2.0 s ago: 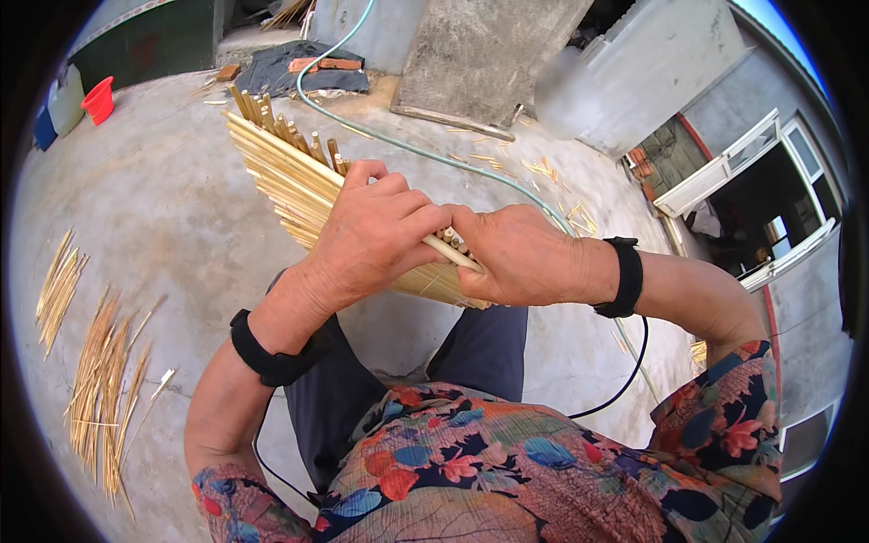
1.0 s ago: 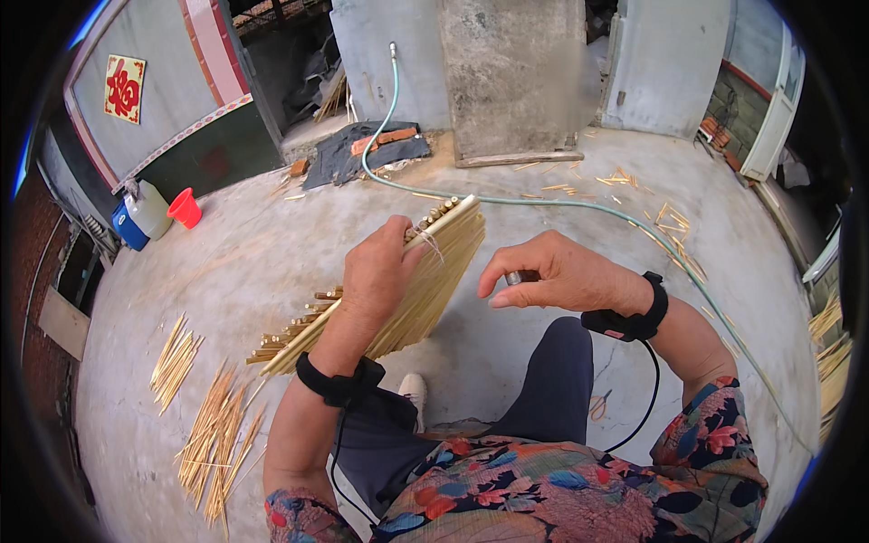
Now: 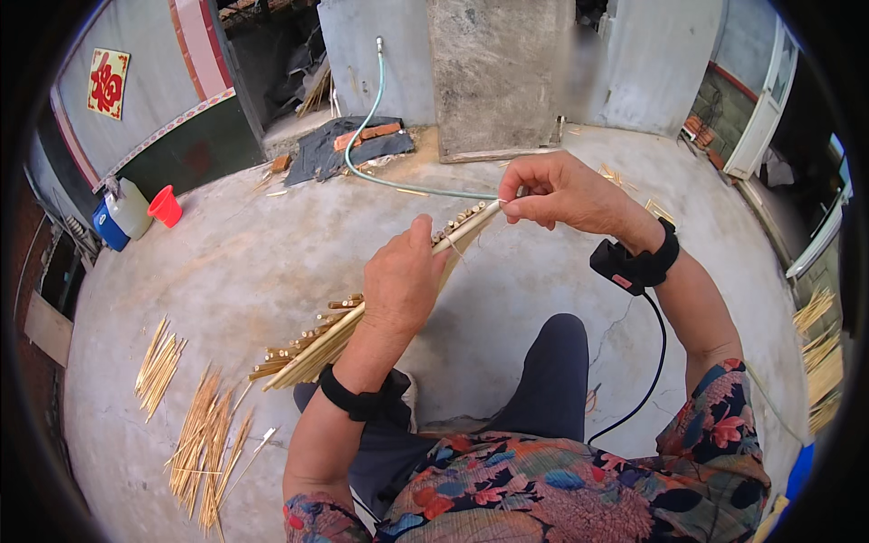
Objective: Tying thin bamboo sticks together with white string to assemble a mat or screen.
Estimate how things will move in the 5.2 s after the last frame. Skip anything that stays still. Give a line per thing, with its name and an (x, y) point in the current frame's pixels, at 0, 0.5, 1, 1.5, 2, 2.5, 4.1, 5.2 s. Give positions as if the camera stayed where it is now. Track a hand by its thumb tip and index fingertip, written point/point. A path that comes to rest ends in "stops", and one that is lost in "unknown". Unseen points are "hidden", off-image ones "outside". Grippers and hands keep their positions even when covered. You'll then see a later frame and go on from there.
bamboo stick mat: (373, 305) (383, 296) (380, 294) (372, 302) (390, 326) (372, 301) (388, 268) (422, 316)
white string with needle: (458, 246) (454, 253) (428, 287) (459, 174) (448, 201) (448, 260) (466, 213) (486, 308)
left hand: (444, 251)/(425, 220) (417, 230)/(400, 206) (418, 233)/(400, 209) (426, 250)/(405, 223) (462, 299)/(448, 268) (431, 259)/(427, 224) (391, 218)/(382, 188) (455, 298)/(442, 244)
right hand: (508, 204)/(510, 208) (489, 288)/(477, 275) (451, 344)/(436, 340) (467, 143)/(450, 132) (408, 123)/(409, 120) (491, 126)/(504, 146) (516, 249)/(519, 252) (524, 306)/(517, 295)

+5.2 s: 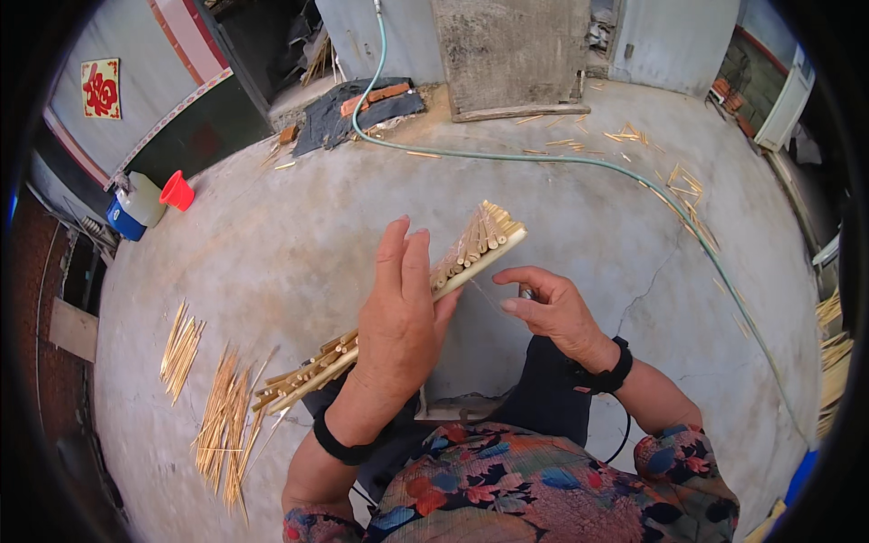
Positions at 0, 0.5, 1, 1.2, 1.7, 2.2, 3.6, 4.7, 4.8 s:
bamboo stick mat: (401, 312) (444, 312) (448, 318) (444, 318) (373, 299) (383, 255) (405, 244) (415, 237) (411, 237)
white string with needle: (485, 295) (517, 366) (574, 373) (556, 354) (465, 364) (420, 236) (488, 200) (493, 186) (489, 188)
left hand: (441, 289)/(420, 232) (474, 355)/(468, 303) (489, 358)/(481, 304) (485, 345)/(482, 303) (416, 275)/(417, 231) (393, 211)/(385, 181) (445, 202)/(431, 176) (458, 189)/(450, 165) (455, 184)/(449, 158)
right hand: (527, 295)/(521, 280) (530, 363)/(520, 368) (628, 349)/(620, 361) (635, 313)/(622, 317) (471, 301)/(448, 319) (438, 235)/(416, 260) (525, 147)/(503, 173) (523, 140)/(501, 162) (515, 148)/(493, 173)

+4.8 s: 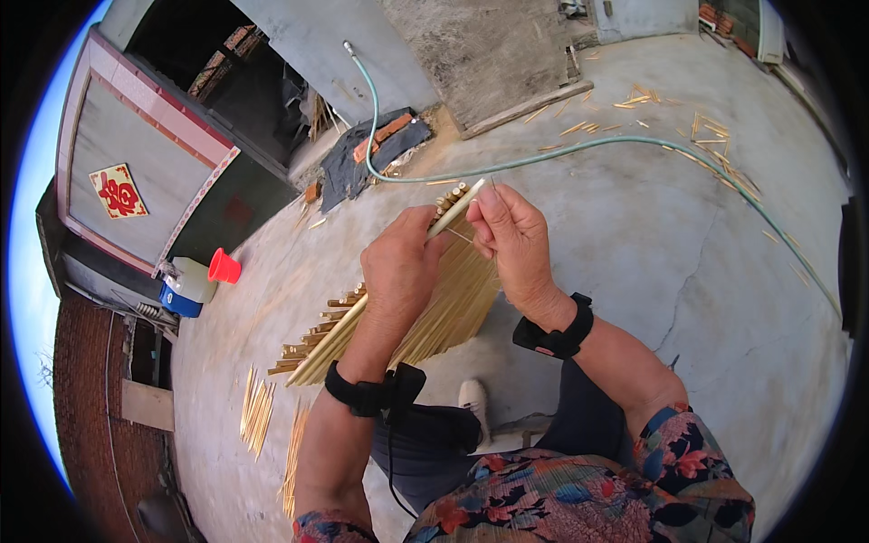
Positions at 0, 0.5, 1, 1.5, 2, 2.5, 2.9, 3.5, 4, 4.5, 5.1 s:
bamboo stick mat: (414, 299) (427, 295) (429, 277) (414, 266) (411, 263) (412, 262) (409, 263) (408, 261) (407, 264) (407, 268) (465, 339)
white string with needle: (468, 240) (506, 310) (482, 222) (447, 267) (438, 232) (434, 230) (413, 231) (417, 231) (420, 232) (430, 240) (522, 333)
left hand: (445, 235)/(432, 211) (451, 237)/(440, 213) (412, 237)/(411, 210) (399, 234)/(396, 209) (397, 230)/(393, 205) (392, 231)/(389, 204) (396, 229)/(390, 204) (399, 231)/(394, 204) (402, 232)/(394, 204) (409, 234)/(402, 207) (491, 338)/(495, 298)
right hand: (484, 190)/(471, 222) (509, 216)/(493, 244) (532, 196)/(525, 193) (480, 250)/(460, 241) (472, 238)/(468, 225) (455, 233)/(463, 229) (426, 235)/(426, 232) (429, 232)/(427, 229) (430, 233)/(428, 228) (440, 235)/(439, 235) (537, 335)/(523, 320)

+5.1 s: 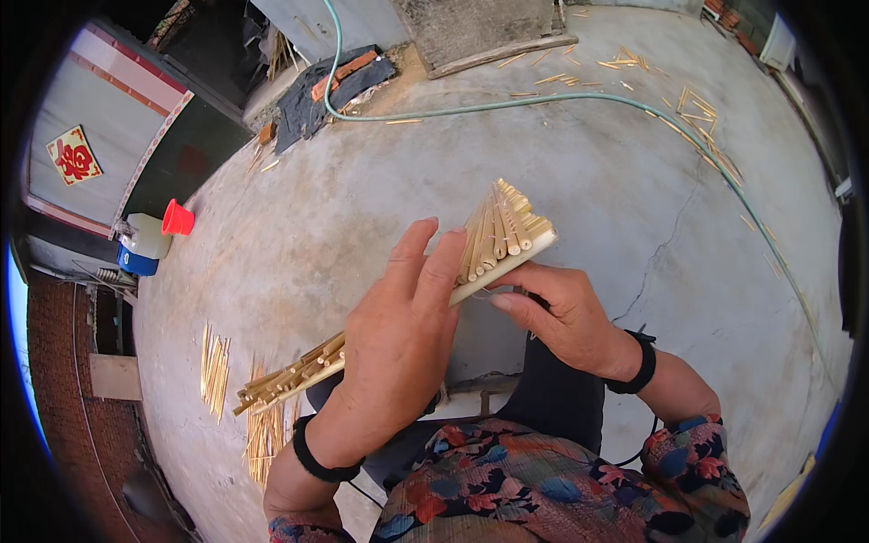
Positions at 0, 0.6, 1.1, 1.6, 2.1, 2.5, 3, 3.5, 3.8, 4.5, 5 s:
bamboo stick mat: (414, 299) (471, 356) (479, 355) (483, 357) (485, 358) (484, 359) (478, 364) (477, 355) (464, 321) (418, 292) (430, 254)
white string with needle: (483, 293) hidden hidden hidden hidden hidden hidden hidden (544, 337) (518, 308) (556, 305)
left hand: (446, 299)/(452, 251) (485, 423)/(492, 404) (491, 447)/(504, 426) (492, 454)/(501, 433) (504, 462)/(503, 442) (501, 454)/(507, 436) (524, 466)/(529, 441) (530, 431)/(540, 403) (494, 316)/(503, 291) (488, 262)/(494, 239) (454, 198)/(449, 175)
right hand: (502, 297)/(485, 278) (545, 449)/(529, 440) (550, 439)/(540, 425) (539, 455)/(529, 438) (539, 466)/(522, 453) (529, 460)/(516, 442) (568, 431)/(553, 411) (566, 412)/(562, 386) (611, 360)/(615, 342) (523, 277)/(519, 263) (606, 299)/(599, 295)

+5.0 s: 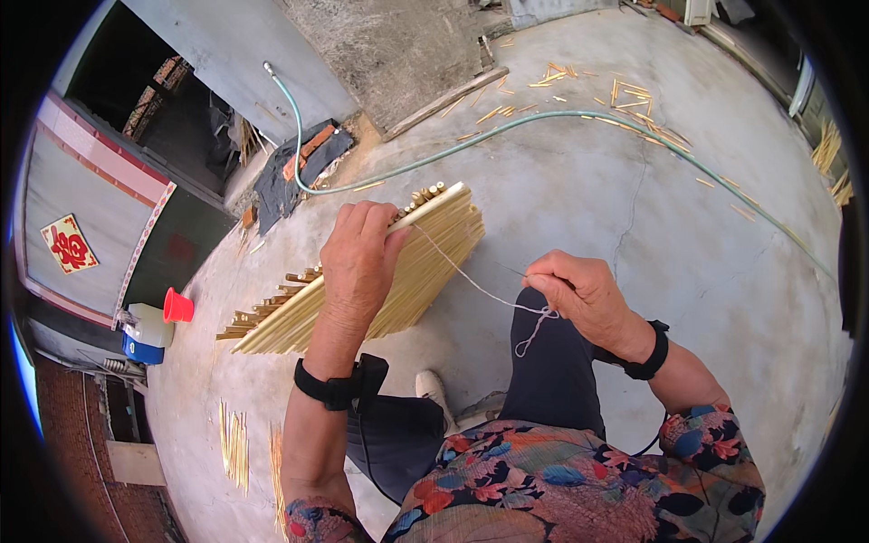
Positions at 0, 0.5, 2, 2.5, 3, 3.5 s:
bamboo stick mat: (387, 278) (375, 259) (359, 238) (359, 238) (364, 240) (365, 264)
white string with needle: (496, 293) (427, 235) (396, 210) (396, 208) (409, 213) (437, 240)
left hand: (397, 231)/(386, 214) (372, 212)/(360, 187) (362, 199)/(349, 178) (363, 200)/(351, 177) (375, 202)/(363, 179) (404, 228)/(398, 205)
right hand: (537, 276)/(532, 275) (433, 211)/(434, 210) (406, 201)/(405, 201) (407, 198)/(409, 200) (414, 203)/(423, 208) (447, 231)/(446, 229)

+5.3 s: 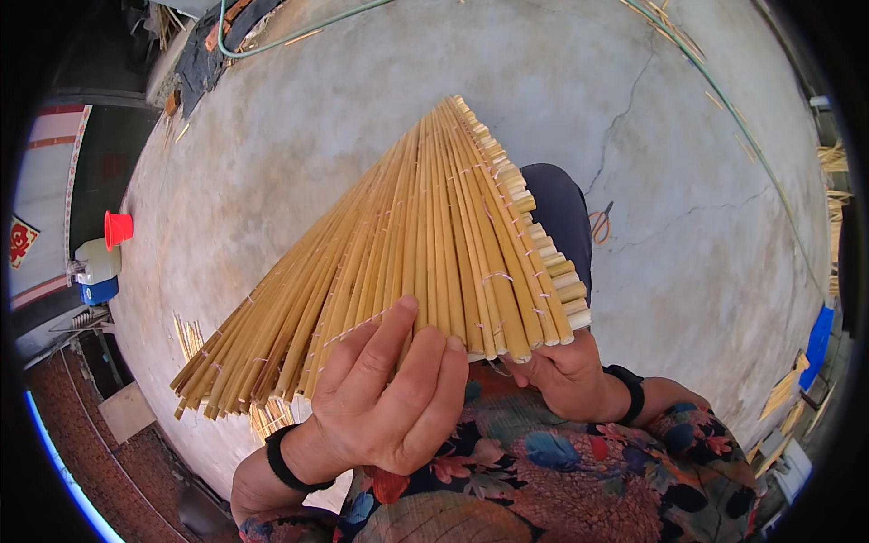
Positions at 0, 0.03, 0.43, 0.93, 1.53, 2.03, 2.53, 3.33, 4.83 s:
bamboo stick mat: (407, 258) (407, 258) (399, 261) (398, 261) (403, 269) (407, 248) (402, 246) (386, 249) (341, 306)
white string with needle: (498, 369) (497, 371) (493, 372) hidden hidden (482, 307) (477, 298) (468, 316) (402, 340)
left hand: (447, 366)/(449, 337) (448, 367)/(448, 339) (441, 370)/(441, 346) (446, 368)/(446, 345) (458, 369)/(452, 347) (435, 298)/(440, 269) (438, 292)/(459, 257) (435, 330)/(444, 281) (400, 377)/(404, 359)
right hand: (506, 348)/(488, 344) (506, 349)/(487, 347) (502, 349)/(490, 360) (506, 344)/(492, 351) (508, 351)/(499, 343) (532, 307)/(517, 290) (505, 290)/(479, 288) (488, 291)/(466, 296) (411, 338)/(424, 323)

